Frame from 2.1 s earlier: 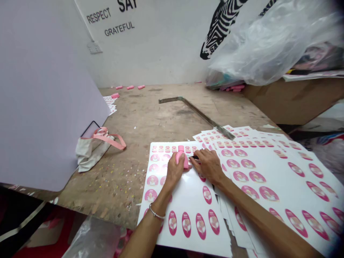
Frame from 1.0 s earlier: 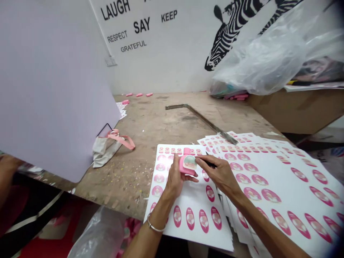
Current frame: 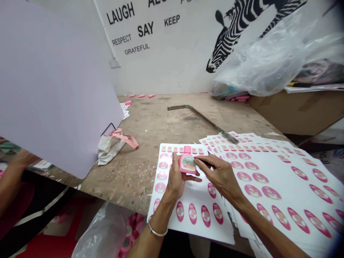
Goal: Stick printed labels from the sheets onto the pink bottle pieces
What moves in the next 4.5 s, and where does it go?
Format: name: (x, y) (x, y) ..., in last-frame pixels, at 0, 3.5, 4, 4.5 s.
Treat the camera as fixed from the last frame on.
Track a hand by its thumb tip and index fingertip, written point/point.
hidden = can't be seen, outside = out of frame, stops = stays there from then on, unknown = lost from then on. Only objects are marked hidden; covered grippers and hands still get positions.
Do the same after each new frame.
bent metal rod: (206, 119) hidden hidden (166, 108)
left hand: (176, 151)/(194, 158) (155, 136)/(157, 137) stops

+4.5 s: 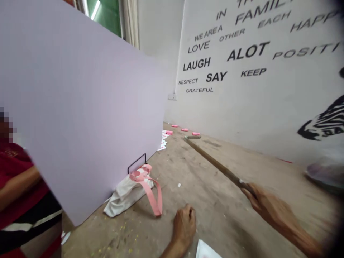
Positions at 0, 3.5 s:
bent metal rod: (218, 165) (224, 183)
left hand: (190, 210)/(195, 216) (225, 176)/(222, 180)
right hand: (246, 190)/(245, 193) outside/(284, 251)

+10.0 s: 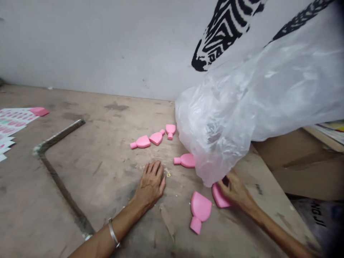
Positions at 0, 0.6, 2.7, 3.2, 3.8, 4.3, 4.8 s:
pink plastic bottle: (200, 209) (200, 209) outside outside outside stops
pink plastic bottle: (186, 161) hidden (169, 246) outside outside stops
pink plastic bottle: (221, 195) (168, 241) outside outside stops
left hand: (164, 177)/(165, 166) (156, 175)/(159, 167) unknown
right hand: (213, 175)/(212, 166) (151, 144)/(151, 141) outside/(160, 245) outside outside unknown

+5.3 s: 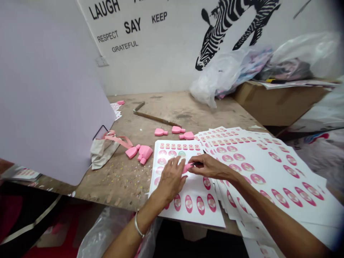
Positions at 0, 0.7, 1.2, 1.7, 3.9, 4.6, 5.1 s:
black label-picking tool: (198, 164) (188, 151) (190, 152) (196, 148) (166, 176) (208, 187) (258, 181)
pink plastic bottle: (187, 168) (175, 153) (175, 152) (174, 151) (153, 171) (173, 186) (168, 182)
printed label sheet: (186, 182) (186, 182) (186, 182) (186, 182) (186, 182) (186, 182) (220, 186)
left hand: (182, 175)/(185, 161) (178, 148)/(177, 152) (178, 148)/(177, 151) (173, 145)/(176, 149) (154, 166)/(157, 166) (176, 181)/(175, 183) (172, 178)/(170, 178)
right hand: (191, 167)/(190, 169) (188, 150)/(188, 151) (188, 151)/(189, 152) (188, 146)/(190, 148) (158, 176)/(157, 176) (209, 186)/(210, 181) (251, 175)/(262, 188)

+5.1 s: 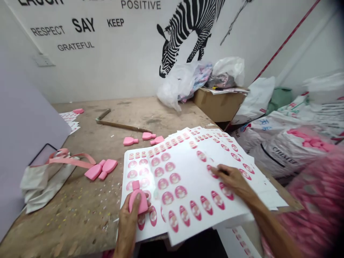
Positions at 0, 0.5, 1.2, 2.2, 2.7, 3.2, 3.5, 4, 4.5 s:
black label-picking tool: (216, 173) (200, 179) (179, 186) (181, 187) (189, 185) (177, 196) (175, 198) (176, 199) (178, 201)
pink plastic bottle: (138, 200) (140, 198) (161, 197) (161, 196) (159, 197) (159, 199) (158, 200) (159, 200) (163, 200)
printed label sheet: (191, 185) (214, 167) stops
green oval label: hidden (170, 190) (170, 190) (170, 190) (174, 186) (162, 199) (160, 202) (161, 203) (164, 203)
left hand: (142, 194)/(142, 192) (144, 192)/(147, 193) (165, 190)/(165, 190) (165, 190)/(165, 189) (157, 189)/(163, 189) (147, 191)/(162, 190) (146, 192)/(162, 190) (147, 192)/(163, 190) (156, 197)/(156, 192)

